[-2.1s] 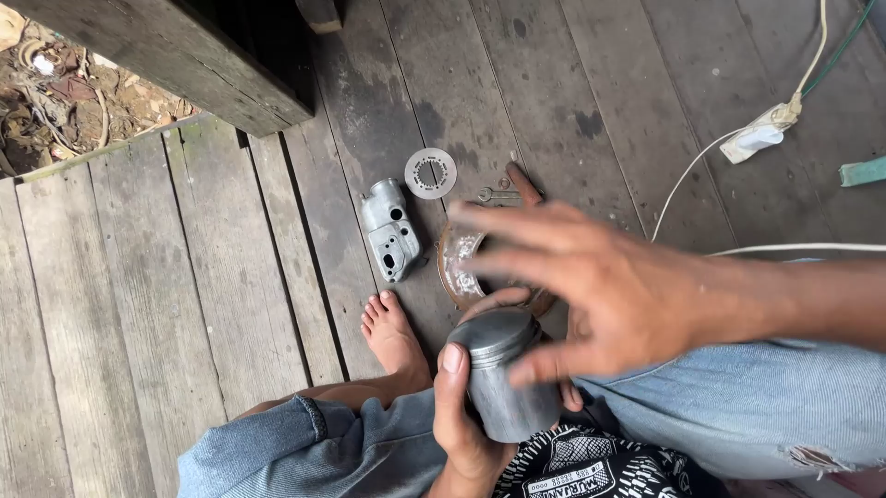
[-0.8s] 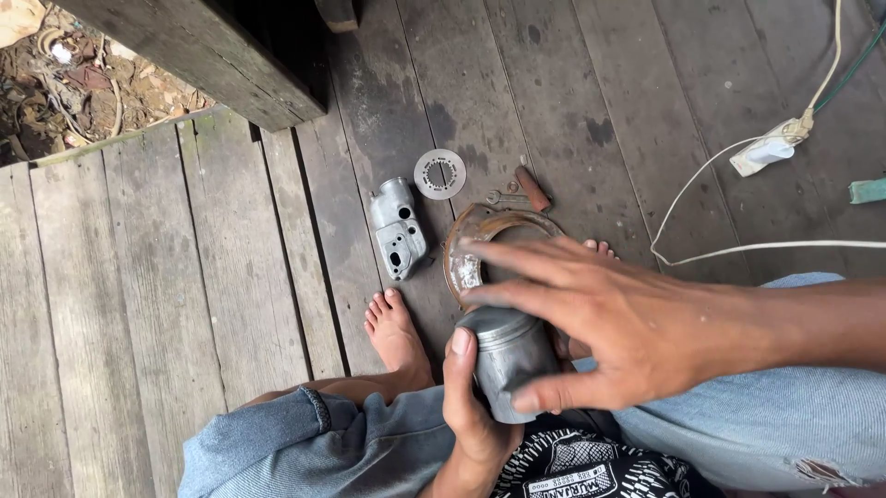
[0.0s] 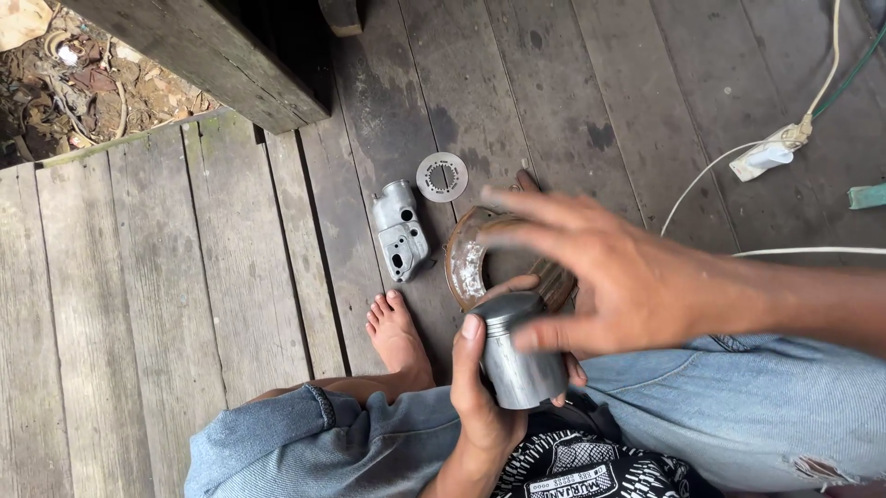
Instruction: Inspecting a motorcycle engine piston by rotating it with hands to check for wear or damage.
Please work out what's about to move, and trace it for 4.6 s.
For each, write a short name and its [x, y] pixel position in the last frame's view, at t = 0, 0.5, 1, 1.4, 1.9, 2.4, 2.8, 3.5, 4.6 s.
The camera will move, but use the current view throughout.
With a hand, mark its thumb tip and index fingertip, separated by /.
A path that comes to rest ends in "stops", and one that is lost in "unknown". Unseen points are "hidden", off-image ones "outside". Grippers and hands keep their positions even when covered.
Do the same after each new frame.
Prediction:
small dark sandpaper piece: hidden hidden [517, 391] [522, 393] [528, 395] [538, 386] [538, 389] [539, 394] [547, 361]
left hand: [472, 319]/[532, 279] [479, 323]/[537, 280] [477, 329]/[509, 297] [477, 325]/[533, 277] [482, 338]/[512, 289] [465, 329]/[526, 299] [454, 325]/[547, 307] [463, 330]/[515, 301] [526, 338]/[527, 272]
right hand: [525, 353]/[486, 242] [523, 350]/[478, 254] [542, 405]/[474, 291] [523, 367]/[475, 265] [551, 416]/[482, 300] [555, 409]/[487, 297] [527, 351]/[486, 294] [562, 417]/[478, 296] [573, 397]/[492, 280]

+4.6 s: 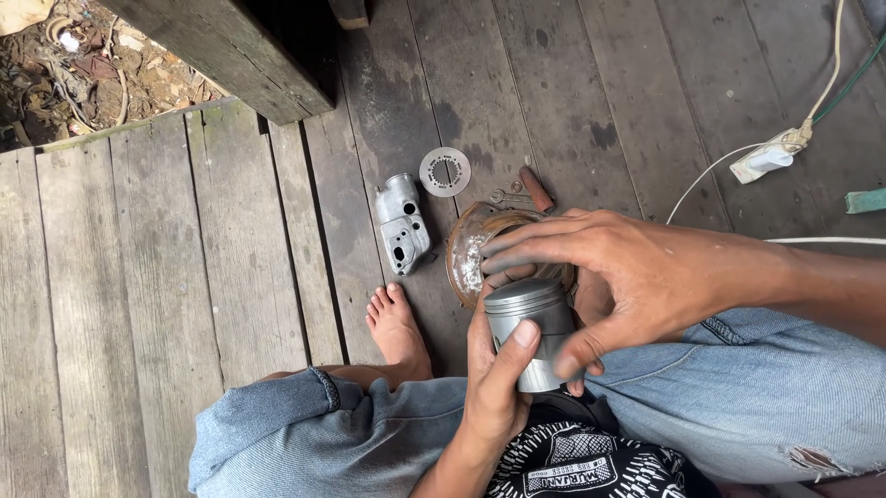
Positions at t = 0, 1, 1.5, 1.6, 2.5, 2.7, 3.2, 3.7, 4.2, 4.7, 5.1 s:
grey metal piston: [533, 333] [528, 317] [523, 313] [524, 301] [527, 294] [526, 299] [526, 303] [523, 301] [521, 302] [528, 320] [528, 321]
small dark sandpaper piece: [551, 351] [499, 327] [537, 343] [539, 334] [536, 317] [521, 314] [518, 313] [536, 325] [518, 303] [520, 333] [491, 310]
left hand: [530, 329]/[532, 266] [527, 319]/[476, 252] [558, 338]/[483, 256] [560, 334]/[450, 286] [542, 341]/[539, 317] [533, 338]/[544, 311] [534, 319]/[503, 307] [539, 323]/[497, 246] [516, 309]/[510, 261] [510, 318]/[520, 279] [484, 308]/[517, 280]
right hand: [576, 387]/[498, 272] [549, 367]/[496, 266] [535, 356]/[491, 261] [539, 350]/[494, 251] [549, 338]/[500, 243] [547, 340]/[495, 248] [542, 347]/[492, 256] [535, 344]/[491, 253] [525, 339]/[491, 263] [543, 370]/[482, 278] [544, 376]/[483, 281]

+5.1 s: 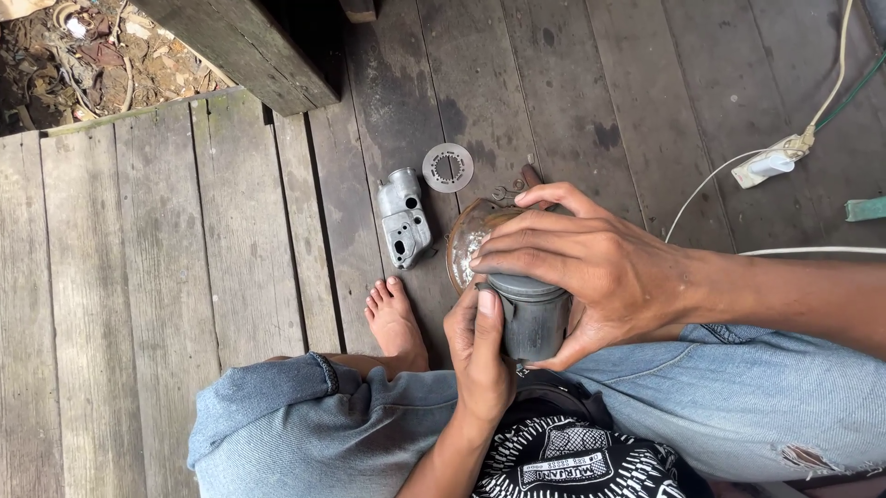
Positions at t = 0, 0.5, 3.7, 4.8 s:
grey metal piston: [532, 314] [531, 317] [489, 300] [528, 306]
small dark sandpaper piece: [496, 302] hidden hidden [527, 310]
left hand: [489, 299]/[521, 273] [501, 306]/[514, 266] [448, 289]/[484, 245] [523, 307]/[523, 267]
right hand: [546, 369]/[489, 272] [546, 368]/[491, 276] [754, 478]/[753, 482] [546, 362]/[477, 261]

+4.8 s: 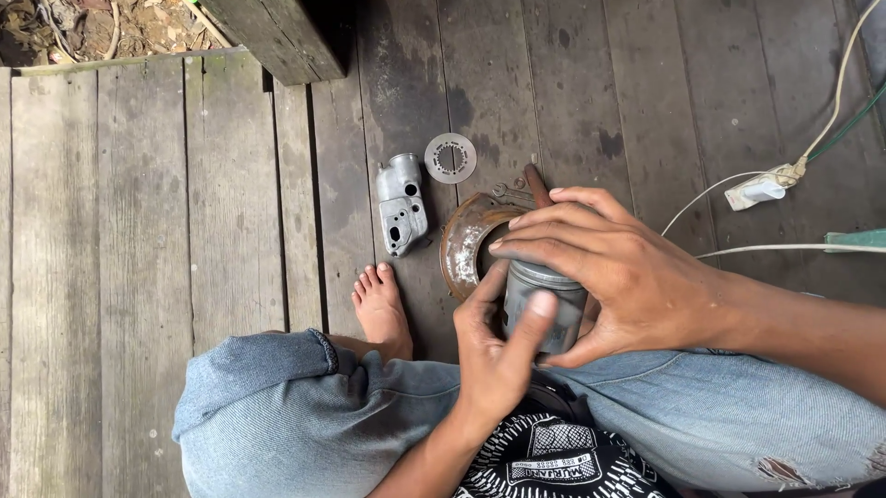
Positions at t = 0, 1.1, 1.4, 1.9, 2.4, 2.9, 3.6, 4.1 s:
grey metal piston: [545, 304] [577, 326] [567, 315] [558, 318] [559, 319] [559, 321] [568, 318] [575, 314]
small dark sandpaper piece: [545, 308] [553, 340] [547, 339] [560, 348] [564, 348] [556, 343] [526, 305] [548, 338]
left hand: [543, 305]/[543, 265] [545, 328]/[569, 294] [544, 333]/[536, 262] [553, 335]/[543, 264] [558, 338]/[548, 268] [552, 330]/[547, 273] [537, 315]/[538, 265] [549, 331]/[542, 258]
right hand: [556, 362]/[499, 254] [572, 372]/[536, 278] [570, 362]/[528, 260] [566, 375]/[524, 275] [567, 376]/[523, 277] [566, 377]/[522, 278] [577, 366]/[527, 271] [586, 367]/[537, 267]

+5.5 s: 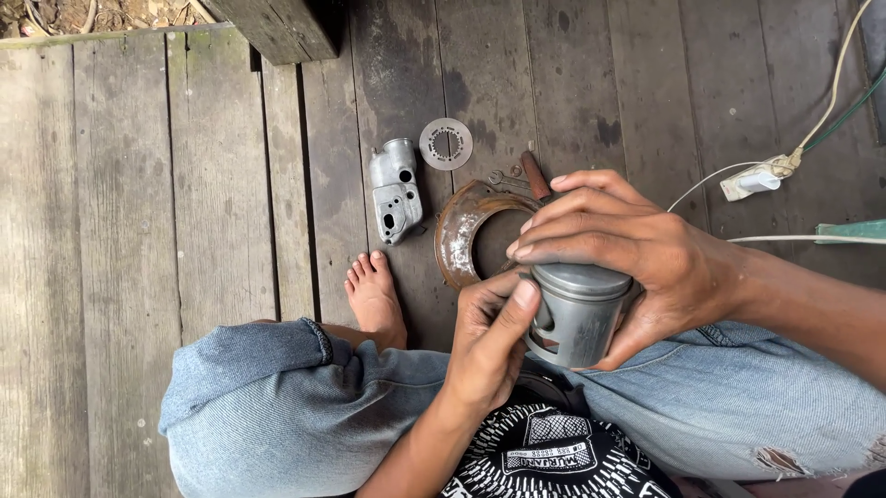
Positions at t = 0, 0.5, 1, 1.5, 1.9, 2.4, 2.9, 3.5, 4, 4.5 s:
small dark sandpaper piece: [539, 310] [543, 320] [548, 331] [544, 329] [542, 326] [545, 328] [548, 329] [540, 324] [548, 330] [519, 281]
left hand: [529, 291]/[547, 315] [528, 299]/[552, 317] [556, 337]/[550, 261] [543, 326]/[542, 270] [543, 321]/[542, 268] [543, 323]/[542, 272] [551, 328]/[549, 267] [537, 317]/[535, 272] [550, 328]/[540, 265] [526, 300]/[530, 331]
right hand: [580, 358]/[531, 266] [590, 377]/[538, 268] [579, 365]/[539, 255] [585, 367]/[543, 263] [580, 358]/[541, 260] [583, 357]/[542, 260] [585, 359]/[544, 263] [575, 349]/[538, 256] [581, 354]/[537, 254] [583, 361]/[537, 258]

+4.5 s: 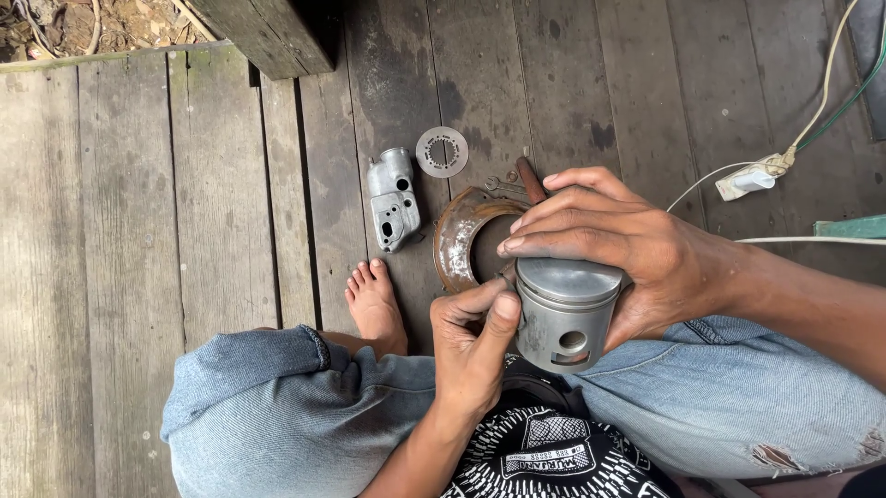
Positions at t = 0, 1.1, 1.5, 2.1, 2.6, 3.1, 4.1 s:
small dark sandpaper piece: [509, 282] [508, 282] [532, 313] [534, 315] [522, 304] [543, 327] [541, 333]
left hand: [516, 300]/[522, 331] [515, 298]/[534, 309] [532, 315]/[525, 259] [536, 313]/[523, 257] [527, 307]/[521, 264] [554, 334]/[536, 256] [549, 333]/[538, 259]
right hand: [575, 360]/[524, 259] [568, 352]/[520, 256] [563, 347]/[515, 247] [564, 346]/[515, 246] [567, 347]/[517, 245] [567, 339]/[525, 245] [568, 348]/[525, 250]

